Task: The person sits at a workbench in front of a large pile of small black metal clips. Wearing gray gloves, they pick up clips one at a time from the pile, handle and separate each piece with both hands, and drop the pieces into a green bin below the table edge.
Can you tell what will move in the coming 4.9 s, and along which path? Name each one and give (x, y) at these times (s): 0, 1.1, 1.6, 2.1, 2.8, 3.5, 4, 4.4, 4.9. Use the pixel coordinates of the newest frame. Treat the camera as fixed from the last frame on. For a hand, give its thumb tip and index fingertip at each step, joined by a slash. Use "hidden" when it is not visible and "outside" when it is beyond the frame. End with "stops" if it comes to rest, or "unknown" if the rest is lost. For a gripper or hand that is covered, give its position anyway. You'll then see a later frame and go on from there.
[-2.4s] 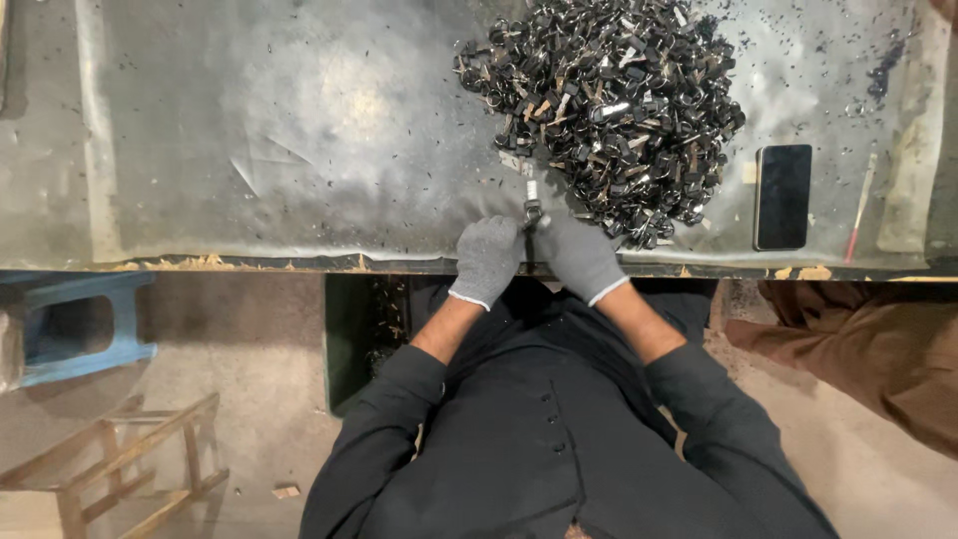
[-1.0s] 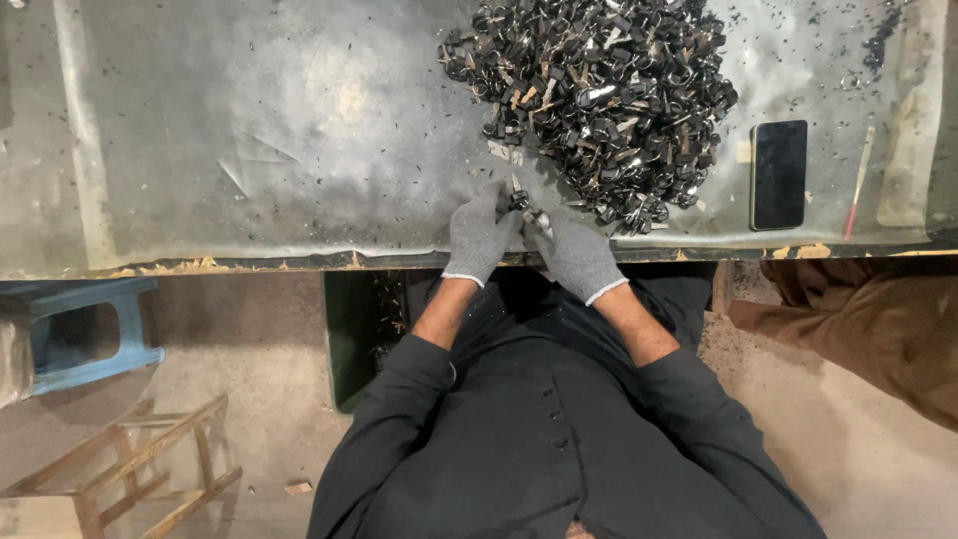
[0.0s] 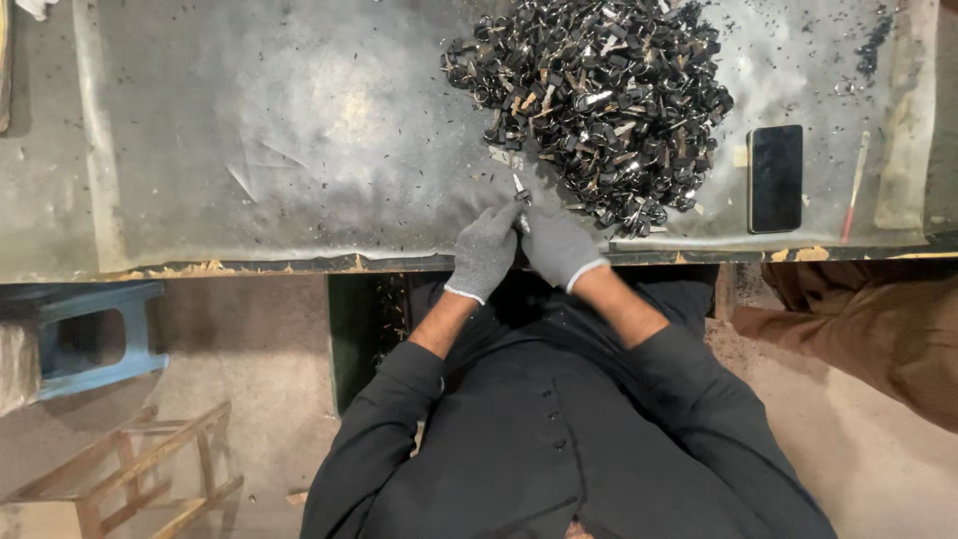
small metal blade tool: (525, 223) (536, 228) (550, 229) (528, 217) (532, 222) stops
black-headed keys on ring: hidden hidden (533, 192) (533, 198) (525, 206) (532, 205) (534, 205) (525, 197) (530, 216)
left hand: (510, 225)/(520, 201) (448, 230)/(444, 235) (534, 209)/(537, 177) (518, 214)/(518, 205) (515, 213)/(518, 205) (518, 224)/(521, 213) (516, 221)/(521, 210) (512, 228)/(526, 203) (521, 225)/(510, 222)
right hand: (528, 237)/(534, 216) (534, 238)/(538, 191) (539, 243)/(549, 226) (542, 221)/(549, 213) (532, 222)/(539, 219) (538, 239)/(547, 211) (545, 226)/(555, 216) (538, 234)/(540, 223) (537, 239)/(555, 208)

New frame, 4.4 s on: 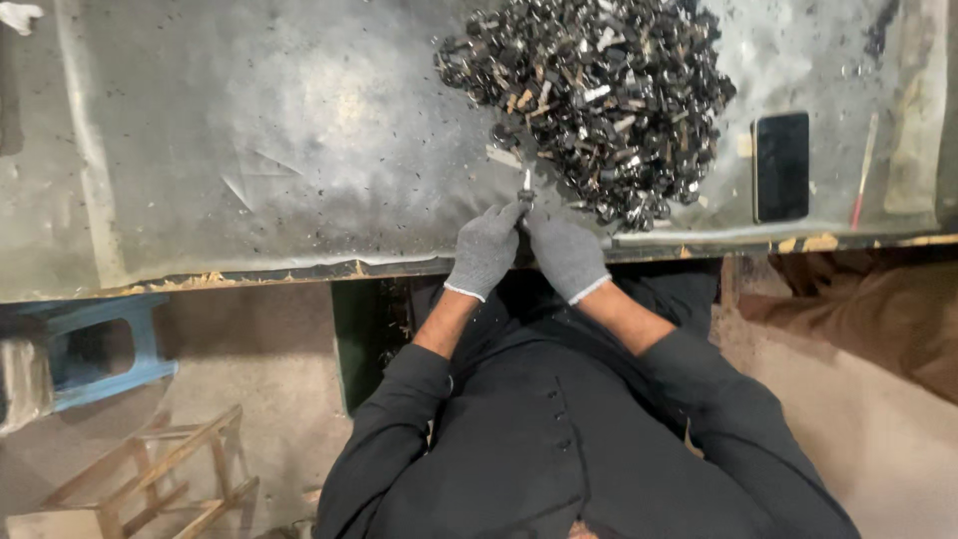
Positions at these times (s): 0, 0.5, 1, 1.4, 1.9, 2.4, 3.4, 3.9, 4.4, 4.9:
black-headed keys on ring: (525, 193) (532, 213) (530, 210) (534, 201) (525, 208) (530, 209) (527, 198) (519, 190) (523, 203) (518, 211)
left hand: (513, 226)/(527, 200) (523, 222)/(512, 220) (522, 224)/(514, 226) (523, 224)/(516, 219) (522, 206)/(531, 194) (515, 216)/(517, 203) (517, 216)/(526, 202) (515, 223)/(524, 192) (515, 229)/(509, 227) (505, 222)/(503, 216)
right hand: (540, 230)/(541, 219) (540, 236)/(556, 203) (546, 220)/(555, 216) (535, 226)/(553, 208) (537, 241)/(547, 211) (528, 232)/(536, 216) (544, 219)/(550, 201) (525, 230)/(531, 221) (539, 238)/(543, 223) (531, 234)/(531, 209)

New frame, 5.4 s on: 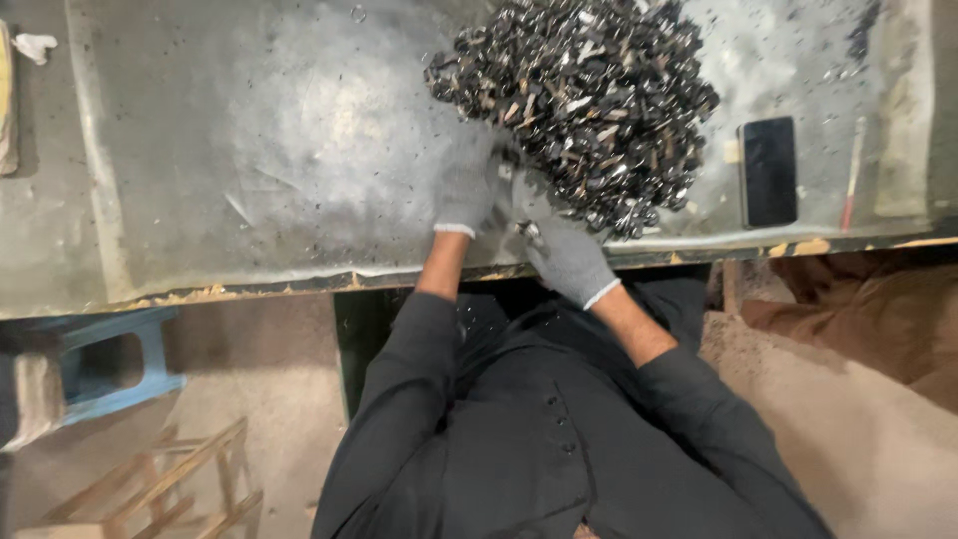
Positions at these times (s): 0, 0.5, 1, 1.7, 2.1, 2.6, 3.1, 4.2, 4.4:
small metal blade tool: (531, 232) (535, 260) (531, 246) (526, 226) (526, 222) (526, 217) hidden (531, 231) (533, 229)
black-headed keys on ring: (506, 156) (513, 272) (524, 219) (525, 214) (523, 212) (522, 201) (516, 201) (522, 212) (518, 222)
left hand: (499, 152)/(508, 125) (519, 283)/(520, 267) (515, 228)/(492, 193) (512, 230)/(510, 220) (507, 220)/(509, 215) (514, 221)/(515, 212) (505, 218)/(506, 204) (509, 241)/(502, 244) (511, 239)/(505, 241)
right hand: (530, 247)/(536, 238) (524, 284)/(525, 264) (531, 242)/(534, 230) (535, 233)/(540, 225) (525, 221)/(532, 219) (523, 236)/(531, 221) (534, 240)/(533, 229) (535, 235)/(550, 222) (532, 241)/(545, 228)

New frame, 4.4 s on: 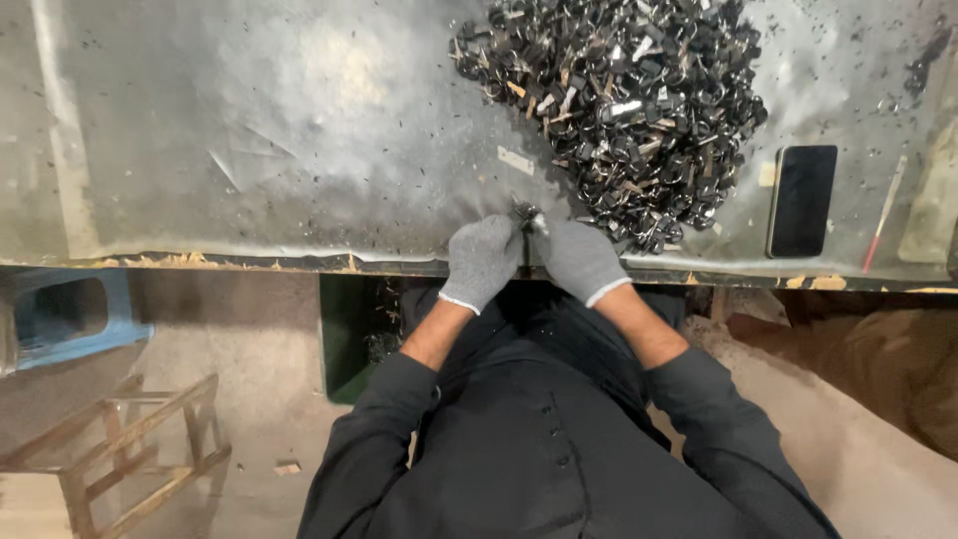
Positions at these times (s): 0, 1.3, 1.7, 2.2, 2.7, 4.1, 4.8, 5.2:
black-headed keys on ring: (527, 216) (531, 196) (527, 193) (527, 198) (525, 200) (525, 206) (525, 203) (521, 198)
left hand: (518, 233)/(511, 235) (521, 216)/(519, 208) (519, 216)/(520, 209) (527, 210)/(520, 207) (519, 211)/(521, 207) (515, 228)/(519, 217) (515, 227)/(518, 215) (503, 231)/(518, 210)
right hand: (539, 237)/(554, 224) (552, 228)/(551, 198) (547, 224)/(553, 211) (544, 228)/(546, 190) (548, 224)/(548, 210) (539, 231)/(548, 207) (534, 230)/(547, 222) (534, 233)/(541, 222)

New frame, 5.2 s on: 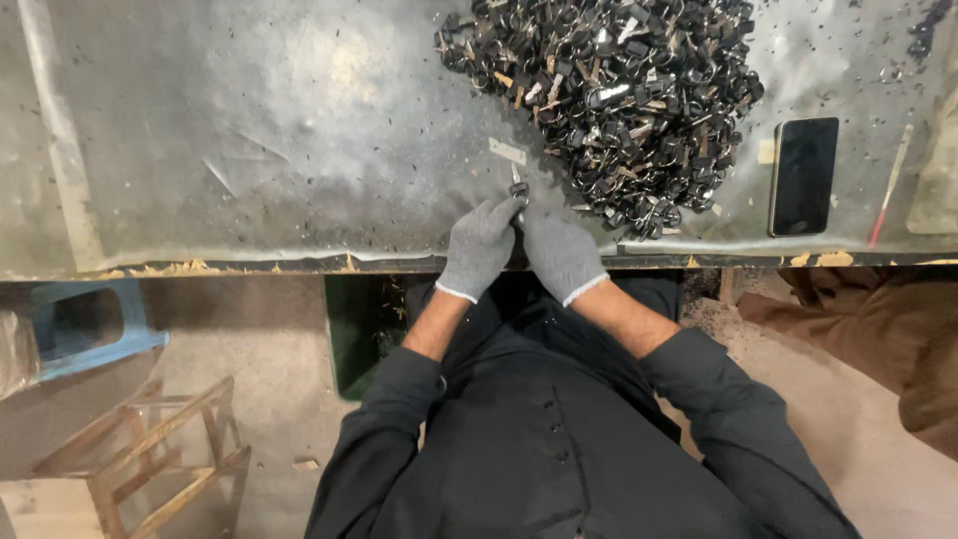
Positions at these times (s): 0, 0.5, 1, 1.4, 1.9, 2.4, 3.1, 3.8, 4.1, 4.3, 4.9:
small metal blade tool: (521, 217) (538, 218) (527, 216) (533, 223) (555, 227) (548, 233) (541, 224) (544, 213) (532, 209) stops
black-headed keys on ring: hidden hidden hidden hidden (533, 220) (514, 241) (533, 204) (529, 203) (528, 195) (530, 196) (522, 192)
left hand: (501, 223)/(516, 200) (512, 220)/(501, 222) (514, 225)/(510, 226) (519, 207)/(513, 194) (516, 220)/(523, 197) (532, 256)/(530, 248) (520, 219)/(515, 203) (517, 215)/(515, 185) (520, 217)/(524, 201) (520, 214)/(521, 204) (513, 216)/(517, 185)
right hand: (534, 223)/(540, 212) (546, 235)/(551, 207) (537, 218)/(544, 210) (531, 230)/(538, 219) (537, 238)/(553, 216) (528, 260)/(532, 224) (532, 235)/(546, 217) (538, 229)/(547, 207) (541, 225)/(546, 202) (545, 214)/(550, 204) (543, 222)/(541, 184)

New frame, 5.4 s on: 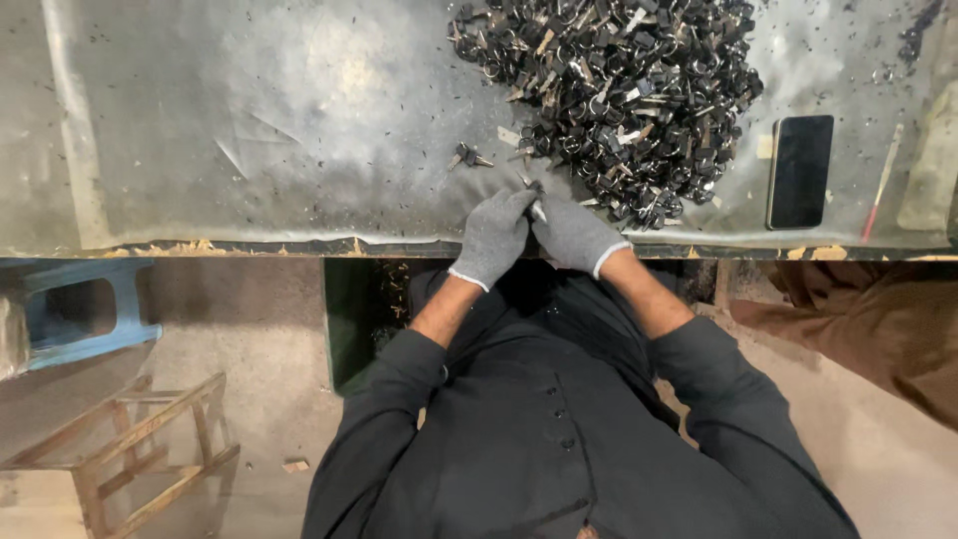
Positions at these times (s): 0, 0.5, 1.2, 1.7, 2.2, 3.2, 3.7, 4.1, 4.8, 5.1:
small metal blade tool: (537, 211) (546, 206) (535, 219) (543, 217) (555, 219) (536, 205) (547, 195) (540, 218) (542, 217) (527, 229)
black-headed keys on ring: (469, 156) (469, 156) (469, 156) (469, 156) (469, 156) (469, 156) (469, 156) (469, 156) (469, 156) (503, 183)
left hand: (518, 212)/(533, 192) (520, 212)/(526, 183) (525, 220)/(520, 221) (521, 215)/(520, 207) (513, 204)/(524, 177) (519, 210)/(527, 194) (516, 213)/(519, 189) (522, 221)/(512, 218) (419, 209)/(419, 201) (504, 189)/(499, 176)
right hand: (535, 228)/(536, 220) (537, 220)/(543, 214) (533, 231)/(543, 220) (552, 229)/(550, 175) (546, 227)/(560, 215) (549, 215)/(557, 202) (532, 208)/(533, 176) (546, 226)/(546, 181) (536, 229)/(554, 217) (531, 236)/(522, 218)

